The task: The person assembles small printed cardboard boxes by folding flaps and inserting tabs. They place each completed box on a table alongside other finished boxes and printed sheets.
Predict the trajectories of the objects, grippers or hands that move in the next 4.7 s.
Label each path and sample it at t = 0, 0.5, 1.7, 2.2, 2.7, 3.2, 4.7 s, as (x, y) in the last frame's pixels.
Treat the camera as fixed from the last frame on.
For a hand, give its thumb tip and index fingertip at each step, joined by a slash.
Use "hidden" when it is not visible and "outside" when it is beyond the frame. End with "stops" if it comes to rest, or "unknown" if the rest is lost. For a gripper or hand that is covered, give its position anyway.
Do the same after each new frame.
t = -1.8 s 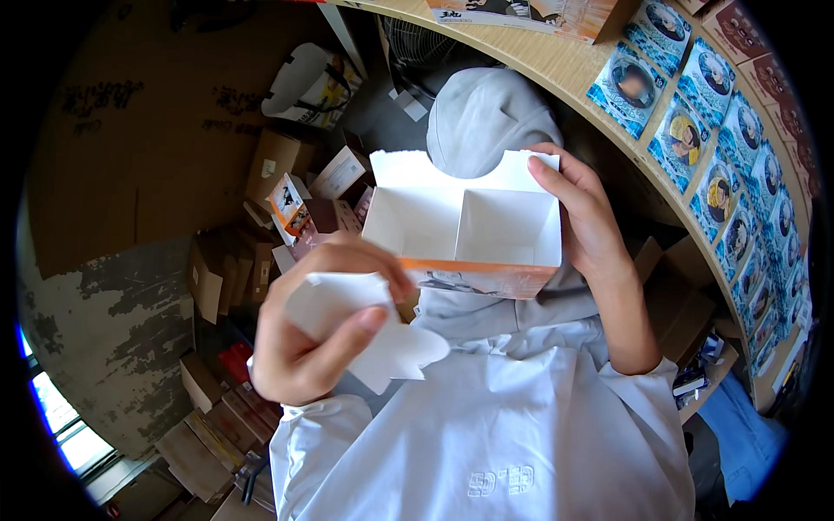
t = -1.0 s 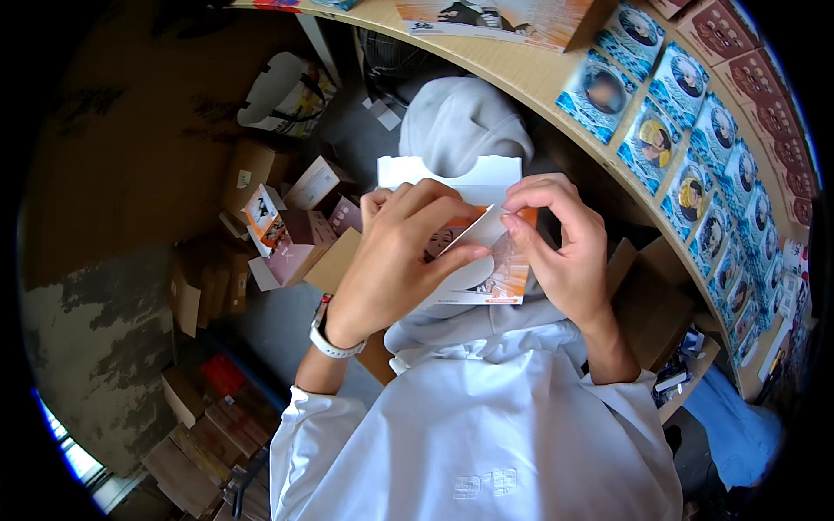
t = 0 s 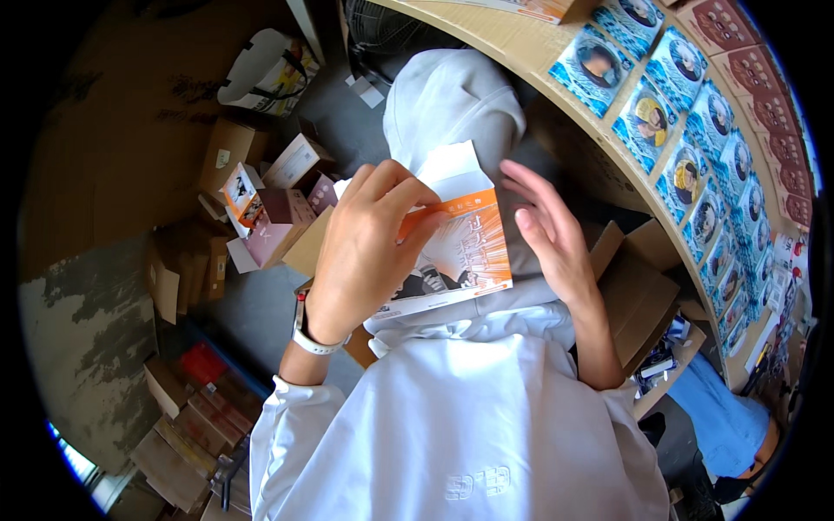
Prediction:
orange printed display box: (430, 241) (421, 249) (434, 246) (433, 247) (436, 246) (456, 255) (451, 235)
left hand: (434, 219)/(429, 205) (453, 216)/(458, 196) (456, 218)/(450, 201) (448, 225)/(444, 207) (437, 215)/(440, 195) (441, 233)/(440, 212) (415, 194)/(410, 185)
right hand: (518, 215)/(509, 176) (477, 201)/(460, 180) (478, 205)/(462, 180) (477, 210)/(463, 180) (479, 205)/(463, 177) (472, 212)/(447, 171) (429, 177)/(435, 161)

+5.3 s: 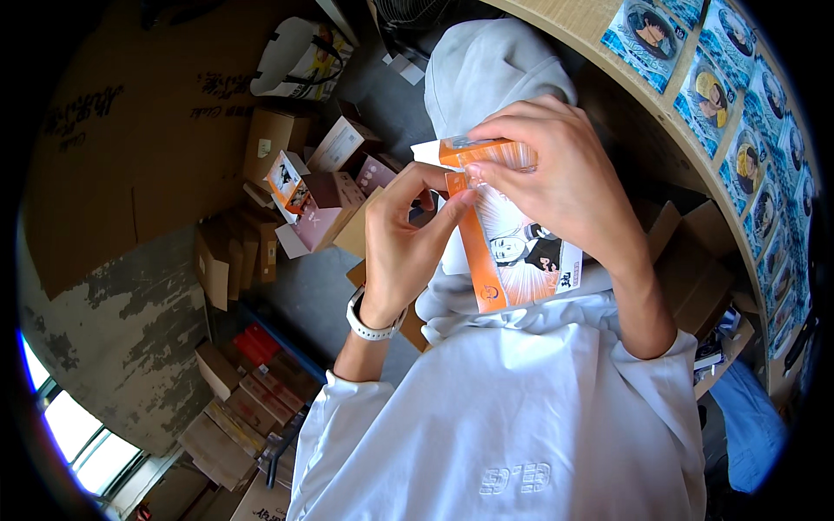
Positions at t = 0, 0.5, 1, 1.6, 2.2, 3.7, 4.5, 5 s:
orange printed display box: (506, 227) (505, 224) (505, 225) (505, 224) (502, 223) (505, 216) (502, 216) (494, 207)
orange cardboard strip: (473, 242) (473, 241) (472, 240) (470, 241) (470, 244) (462, 240) (469, 308) (470, 268)
left hand: (472, 196)/(459, 190) (474, 211)/(455, 201) (480, 228)/(460, 216) (482, 233)/(465, 221) (480, 236)/(460, 220) (478, 274)/(459, 260) (467, 304)/(463, 286) (458, 293)/(449, 279)
right hand: (483, 165)/(486, 144) (480, 162)/(487, 141) (479, 162)/(489, 141) (491, 171)/(488, 126) (498, 202)/(493, 133) (505, 232)/(498, 117) (498, 228)/(501, 117) (503, 219)/(530, 112)

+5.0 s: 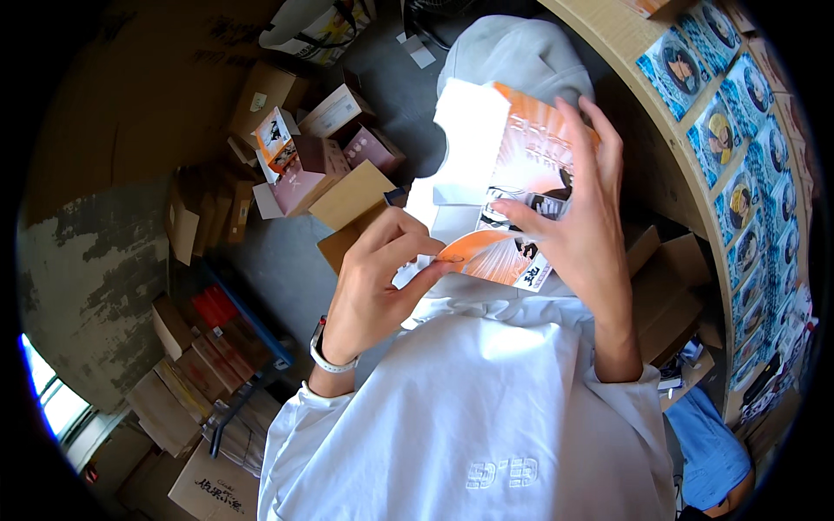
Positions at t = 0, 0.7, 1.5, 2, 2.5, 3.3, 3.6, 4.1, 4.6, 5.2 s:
orange printed display box: (502, 190) (452, 236) (482, 223) (483, 223) (483, 223) (490, 226) (492, 225) (494, 228) (497, 224) (500, 181)
orange cardboard strip: (465, 247) (533, 236) (515, 170) (510, 168) (507, 172) (503, 169) (493, 163) (500, 162) (517, 162) (674, 326)
left hand: (447, 272)/(442, 255) (460, 178)/(485, 154) (474, 181)/(486, 120) (468, 184)/(485, 124) (466, 180)/(479, 131) (460, 183)/(480, 136) (459, 182)/(479, 132) (459, 183)/(481, 134) (456, 183)/(480, 140) (396, 205)/(390, 135)
right hand: (506, 205)/(557, 108) (502, 209)/(498, 183) (496, 177)/(497, 139) (496, 177)/(494, 144) (489, 176)/(496, 152) (488, 172)/(500, 167) (492, 170)/(501, 164) (492, 166)/(496, 159) (535, 147)/(535, 150) (684, 298)/(685, 293)

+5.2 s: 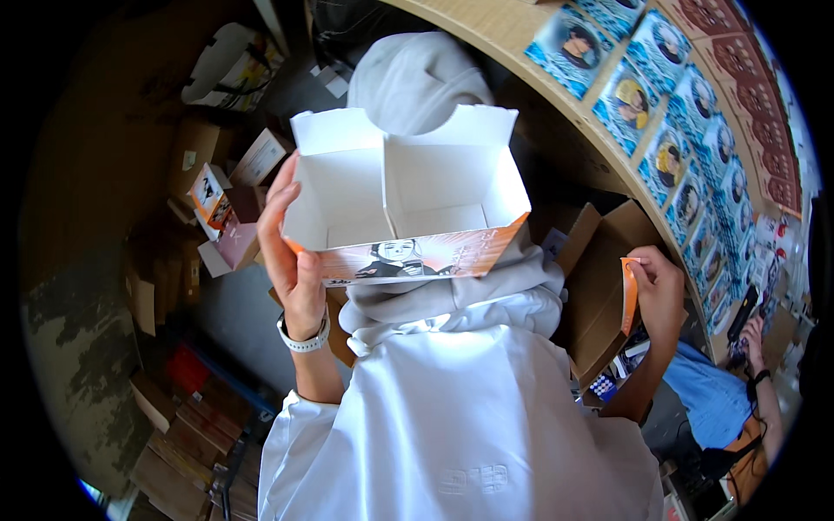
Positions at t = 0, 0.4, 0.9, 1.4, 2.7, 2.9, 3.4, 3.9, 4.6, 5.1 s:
orange printed display box: (404, 206) (443, 203) (409, 204) (400, 151) (666, 71) (750, 95) (733, 97) (729, 106) (749, 108) (749, 108)
left hand: (310, 253)/(295, 186) (394, 296)/(349, 257) (388, 315)/(342, 304) (328, 284)/(255, 241) (358, 82)/outside (380, 89)/(387, 8) (400, 96)/(409, 10) (414, 94)/(425, 18) outside (312, 6)/outside
right hand: (633, 265)/(633, 260) (619, 271)/(618, 262) (455, 213)/(457, 159) (528, 239)/(581, 55) (704, 168)/(742, 122) (759, 161)/(789, 154) (742, 144)/(768, 135) (739, 157)/(757, 140) (573, 43)/outside (761, 163)/(779, 152)

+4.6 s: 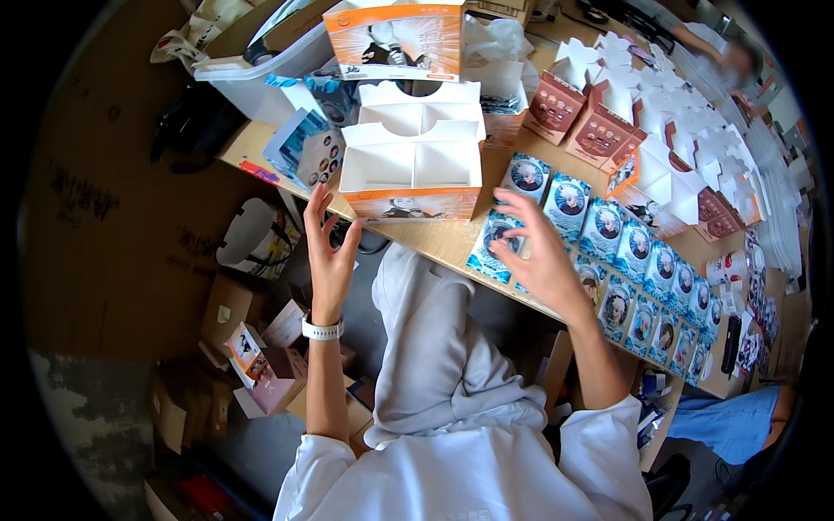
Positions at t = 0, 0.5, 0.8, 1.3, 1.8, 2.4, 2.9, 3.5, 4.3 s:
orange printed display box: (655, 190) (655, 190) (655, 190) (655, 190) (655, 190) (650, 184) (717, 235) (721, 259) (726, 248)
plastic bottle with red and white label: (727, 267) (727, 267) (725, 263) (728, 251) (731, 236) (758, 248) (758, 248) (758, 248) hidden
left hand: (358, 222)/(323, 184) (336, 241)/(312, 208) (336, 246)/(312, 216) (339, 266)/(318, 236) (343, 279)/(323, 248) (364, 268)/(344, 237) (360, 270)/(344, 238) (362, 268)/(346, 236) (368, 211)/(324, 170)
right hand: (492, 246)/(498, 195) (672, 232)/(685, 211) (722, 259)/(744, 264) (724, 243)/(735, 253) (725, 234)/(735, 228) (664, 214)/(665, 204) (731, 265)/(732, 263) (735, 289)/(736, 285) (486, 225)/(477, 183)

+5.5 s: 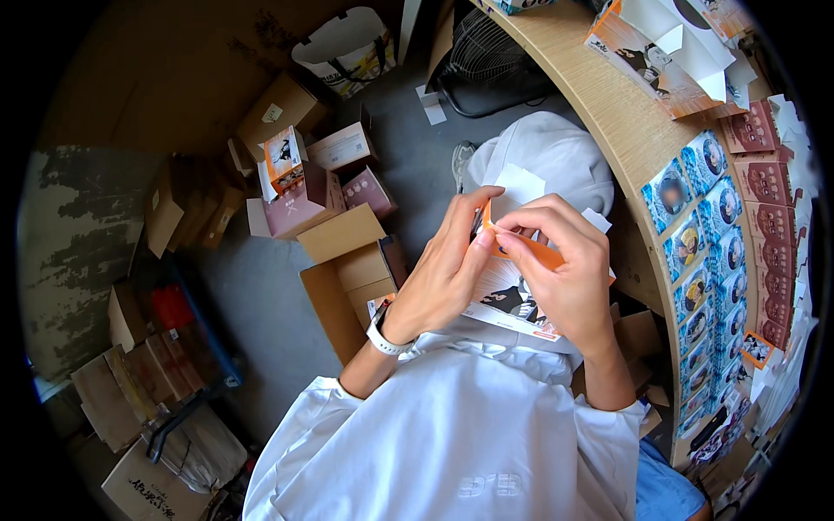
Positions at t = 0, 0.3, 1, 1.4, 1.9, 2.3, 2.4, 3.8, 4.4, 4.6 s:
orange printed display box: (534, 264) (528, 269) (529, 278) (528, 280) (518, 273) (517, 273) (517, 273) (523, 266) (534, 276) (536, 277)
left hand: (488, 230)/(496, 194) (482, 231)/(493, 203) (476, 229)/(499, 218) (485, 229)/(503, 219) (489, 228)/(491, 201) (489, 223)/(496, 200) (489, 222)/(496, 201) (551, 273)/(559, 259) stops
right hand: (505, 236)/(512, 225) (499, 241)/(508, 236) (497, 247)/(503, 243) (501, 247)/(506, 243) (503, 253)/(512, 238) (505, 253)/(512, 243) (504, 253)/(513, 243) (564, 274)/(558, 241) (566, 268)/(559, 251) (568, 265)/(561, 243)

